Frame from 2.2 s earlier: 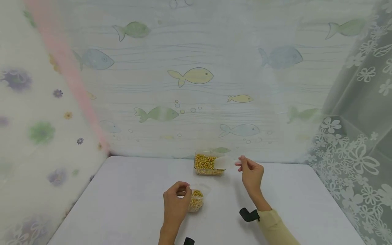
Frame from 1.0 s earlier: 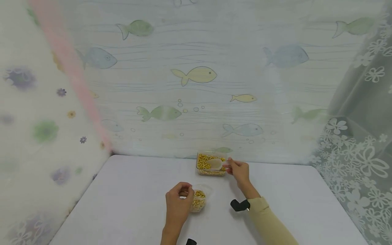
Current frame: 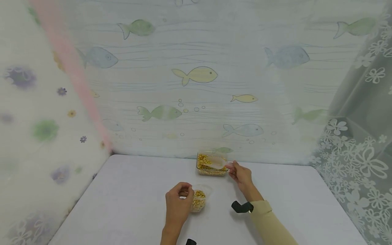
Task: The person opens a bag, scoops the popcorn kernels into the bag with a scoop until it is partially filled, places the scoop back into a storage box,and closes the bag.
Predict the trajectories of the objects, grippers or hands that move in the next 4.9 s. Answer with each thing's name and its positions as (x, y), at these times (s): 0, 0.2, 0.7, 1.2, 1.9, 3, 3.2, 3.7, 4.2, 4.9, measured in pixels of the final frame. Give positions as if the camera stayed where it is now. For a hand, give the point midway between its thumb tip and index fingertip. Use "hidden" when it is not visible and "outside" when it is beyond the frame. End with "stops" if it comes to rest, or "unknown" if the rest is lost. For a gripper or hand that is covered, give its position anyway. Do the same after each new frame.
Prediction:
translucent plastic scoop: (217, 161) (217, 160) (216, 160) (215, 161) (216, 169) (219, 176) (219, 179) (218, 182) (214, 183) (220, 171)
right hand: (229, 163) (230, 163) (231, 163) (231, 163) (233, 166) (233, 168) (234, 169) (233, 169) (227, 170) (239, 164)

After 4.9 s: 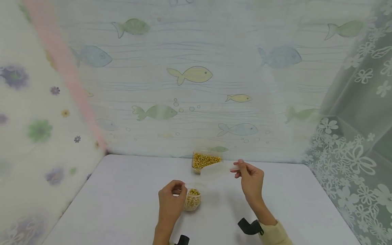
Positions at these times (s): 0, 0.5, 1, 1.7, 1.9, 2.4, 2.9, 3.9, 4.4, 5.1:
translucent plastic scoop: (216, 170) (220, 164) (217, 162) (213, 162) (213, 160) (212, 162) (210, 165) (211, 181) stops
right hand: (234, 162) (236, 160) (224, 156) (225, 161) (226, 161) (227, 163) (227, 165) (225, 170) (221, 169) (224, 170)

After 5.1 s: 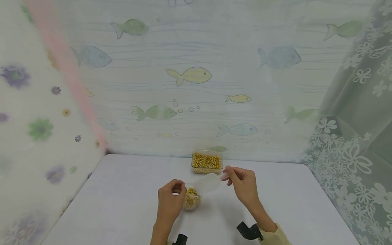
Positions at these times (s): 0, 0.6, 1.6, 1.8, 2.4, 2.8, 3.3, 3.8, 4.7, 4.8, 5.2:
translucent plastic scoop: (209, 182) (217, 166) (212, 161) (212, 161) (211, 160) (212, 158) (210, 159) (209, 162) (208, 175) (208, 177) (207, 179)
right hand: (223, 169) (237, 158) (224, 156) (223, 157) (225, 160) (226, 160) (227, 161) (227, 162) (222, 169) stops

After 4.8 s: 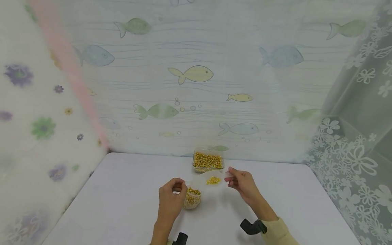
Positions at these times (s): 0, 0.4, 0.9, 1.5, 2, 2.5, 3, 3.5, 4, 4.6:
translucent plastic scoop: (211, 178) (210, 180) (209, 182) (221, 168) (216, 162) (214, 163) stops
clear zip bag of popcorn kernels: (192, 196) (192, 196) (193, 196) (193, 196) (193, 196) (193, 196) (193, 196) (194, 198) (198, 192) (202, 186)
left hand: (184, 185) (184, 185) (184, 185) (184, 185) (184, 185) (185, 185) (186, 184) (188, 190) (189, 180) (193, 177)
right hand: (224, 170) (225, 170) (223, 173) (240, 162) (233, 157) (228, 159) (237, 157) (204, 190) (207, 179) (211, 174)

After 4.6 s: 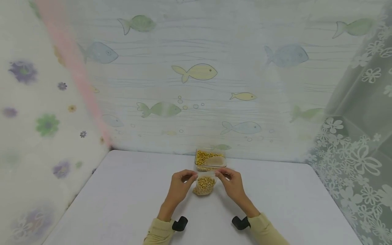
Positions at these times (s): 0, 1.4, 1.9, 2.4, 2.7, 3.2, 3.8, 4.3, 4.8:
left hand: (196, 175) (196, 175) (198, 179) (200, 180) (201, 179) (203, 179) (203, 179) (200, 179) (199, 171)
right hand: (214, 172) (213, 173) (212, 177) (209, 178) (209, 178) (207, 179) (208, 178) (212, 179) (216, 173)

